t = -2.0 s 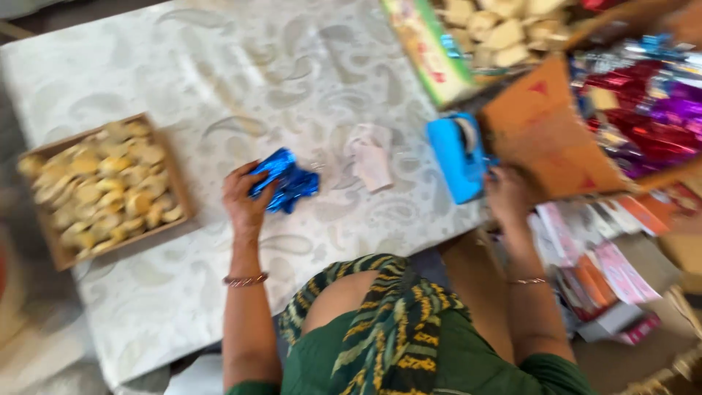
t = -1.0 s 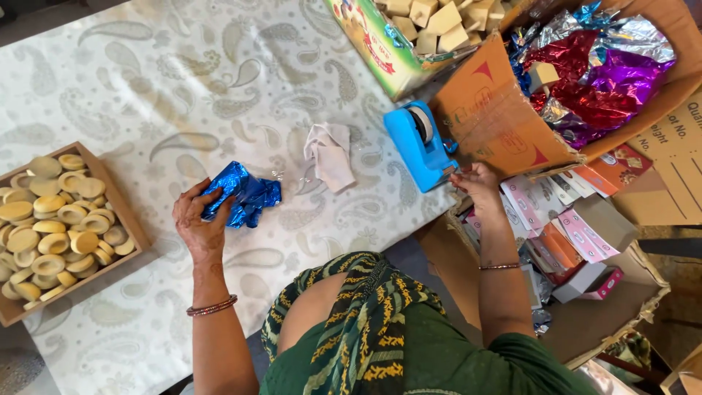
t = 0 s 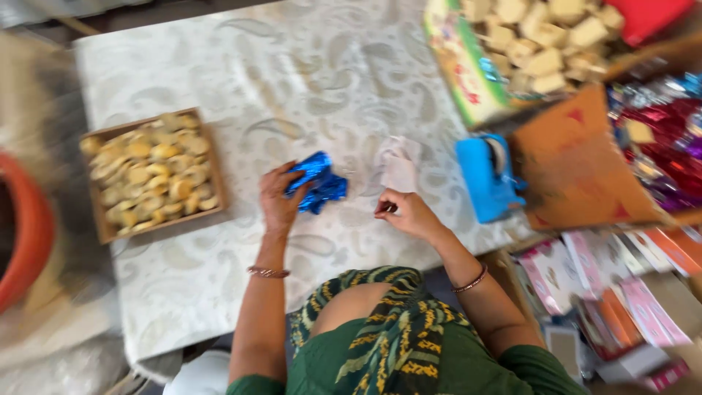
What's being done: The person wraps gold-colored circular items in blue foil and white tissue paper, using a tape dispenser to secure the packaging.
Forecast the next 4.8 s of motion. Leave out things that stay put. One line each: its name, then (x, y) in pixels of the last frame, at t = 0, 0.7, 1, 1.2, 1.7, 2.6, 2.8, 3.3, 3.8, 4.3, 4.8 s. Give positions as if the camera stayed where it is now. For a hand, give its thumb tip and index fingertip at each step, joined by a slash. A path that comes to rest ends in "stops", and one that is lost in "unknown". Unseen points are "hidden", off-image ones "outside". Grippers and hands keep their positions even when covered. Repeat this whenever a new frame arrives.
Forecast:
left hand: (310, 184)/(301, 172) (312, 190)/(310, 177) (310, 192)/(311, 174) (310, 193)/(313, 177) (317, 188)/(313, 180) (317, 188)/(308, 177) (325, 196)/(302, 164) (298, 184)/(268, 170) (307, 204)/(285, 169) (307, 208)/(282, 165) (318, 208)/(290, 166)
right hand: (380, 214)/(382, 207) (323, 188)/(337, 185) (323, 186)/(337, 186) (329, 187)/(334, 182) (343, 187)/(342, 177) (342, 215)/(335, 211) (342, 217)/(336, 214) (336, 208)/(324, 208) (326, 190)/(323, 157) (331, 190)/(308, 181) (328, 198)/(314, 166)

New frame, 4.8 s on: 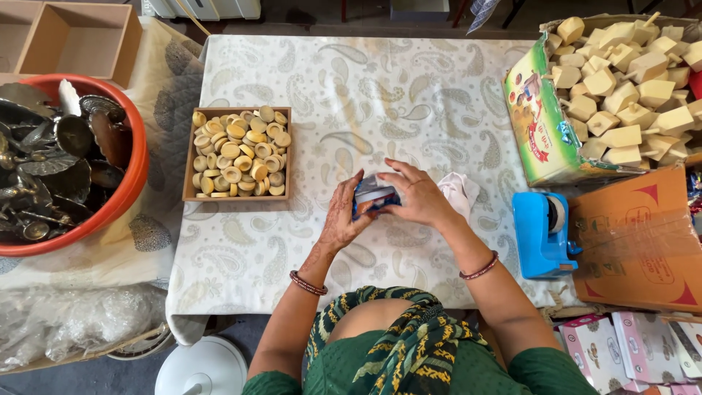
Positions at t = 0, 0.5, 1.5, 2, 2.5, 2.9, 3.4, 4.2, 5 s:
left hand: (375, 215)/(361, 170) (365, 186)/(366, 170) (370, 199)/(370, 189) (361, 225)/(336, 209) (360, 218)/(345, 195) (363, 217)/(344, 208) (363, 209)/(337, 185) (350, 203)/(322, 172) (360, 212)/(336, 175)
right hand: (385, 210)/(381, 177) (392, 223)/(390, 191) (391, 210)/(395, 190) (388, 210)/(400, 188) (372, 202)/(376, 177) (382, 174)/(381, 166) (390, 212)/(396, 191) (386, 201)/(388, 194) (384, 201)/(379, 192)

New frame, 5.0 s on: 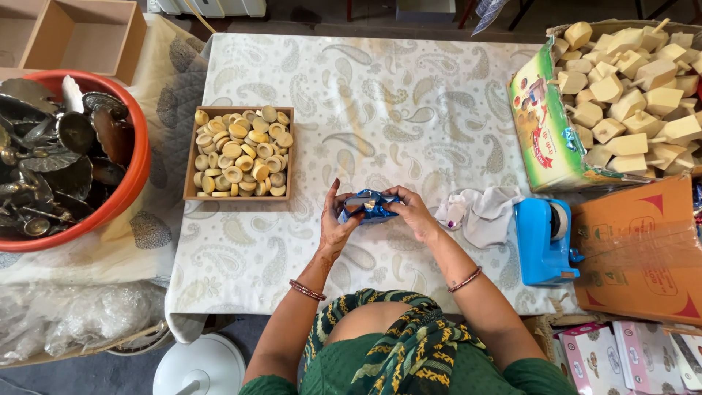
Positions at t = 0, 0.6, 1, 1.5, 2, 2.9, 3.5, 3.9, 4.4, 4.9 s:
left hand: (361, 217)/(337, 180) (368, 207)/(353, 184) (367, 203)/(342, 191) (369, 205)/(358, 203) (365, 213)/(362, 205) stops
right hand: (385, 207)/(380, 197) (383, 205)/(382, 195) (377, 207)/(380, 195) (378, 205)/(381, 193) (377, 208)/(381, 196) (367, 206)/(370, 187) (369, 198)/(375, 178) (377, 212)/(378, 202) (379, 212)/(383, 201) (381, 207)/(382, 202)

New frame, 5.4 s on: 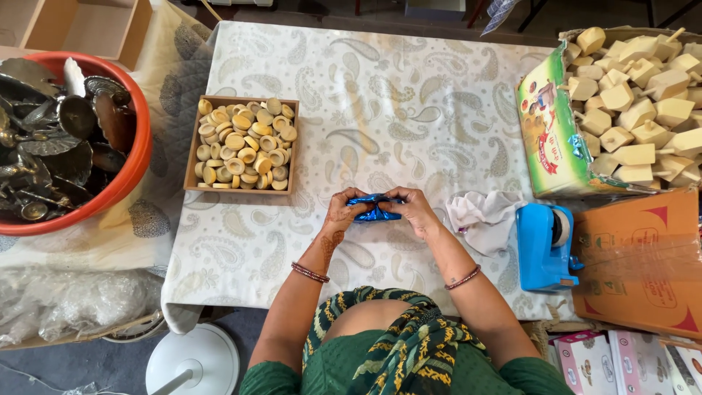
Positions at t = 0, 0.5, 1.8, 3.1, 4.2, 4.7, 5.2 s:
blue foil-wrapped box: (375, 207) (375, 210) (373, 212) (377, 188) stops
left hand: (370, 207)/(368, 201) (374, 212)/(375, 197) (375, 226)/(371, 208) (365, 200)/(372, 193) stops
right hand: (382, 207)/(383, 200) (385, 209)/(384, 202) (385, 221)/(379, 205) (389, 194)/(392, 188) (394, 184)/(393, 179) (396, 186)/(395, 182) (390, 198)/(392, 179)

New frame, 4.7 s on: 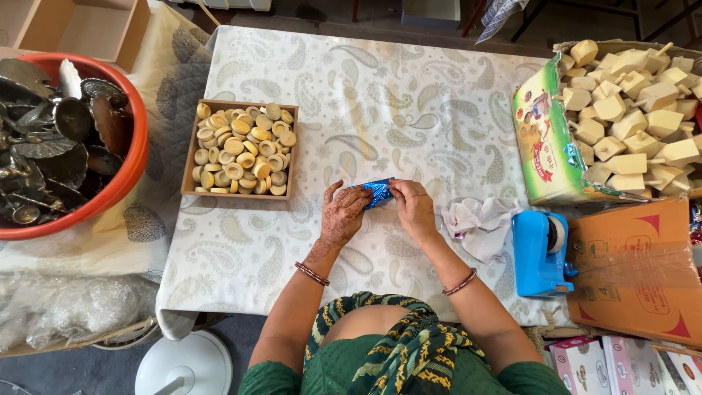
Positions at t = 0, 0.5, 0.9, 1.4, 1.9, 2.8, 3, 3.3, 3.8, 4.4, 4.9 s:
left hand: (365, 203)/(372, 200) (364, 203)/(371, 198) (365, 202)/(370, 198) (362, 204)/(366, 191) (370, 209)/(368, 198) (366, 207)/(364, 206) (366, 201)/(363, 194) (365, 202)/(364, 190) (355, 197)/(355, 185) stops
right hand: (395, 190)/(394, 186) (389, 202)/(391, 183) (382, 199)/(378, 191) (377, 204)/(378, 191) (380, 199)/(375, 195) (377, 198)/(374, 197) (376, 197)/(375, 197) (378, 197)/(375, 198) (482, 248)/(490, 231) (560, 282)/(560, 283) (562, 299)/(563, 294)

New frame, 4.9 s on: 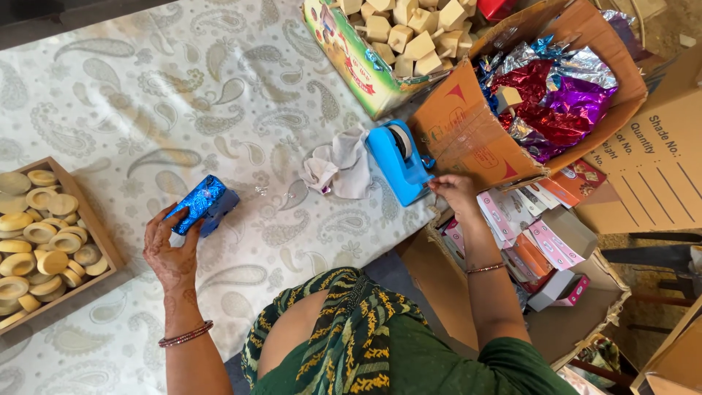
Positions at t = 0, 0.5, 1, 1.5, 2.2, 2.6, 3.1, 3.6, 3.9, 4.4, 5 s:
blue foil-wrapped box: (203, 206) (203, 206) (207, 213) (211, 206) (214, 202) (213, 203) (214, 203) stops
left hand: (200, 222)/(185, 211) (201, 221)/(185, 210) (199, 226)/(193, 217) (210, 227)/(205, 212) (212, 223)/(206, 209) (213, 223)/(207, 209) (213, 225)/(209, 211) (210, 223)/(203, 219) (211, 226)/(205, 218) (213, 217)/(196, 207) (216, 221)/(211, 212)
right hand: (432, 185)/(431, 180) (430, 196)/(429, 193) (304, 230)/(301, 226) (221, 218)/(220, 204) (222, 220)/(230, 210) (223, 221)/(231, 211) (223, 217)/(234, 209) (223, 216)/(233, 209) (221, 216)/(233, 210) (226, 216)/(233, 210) (231, 216)/(231, 209)

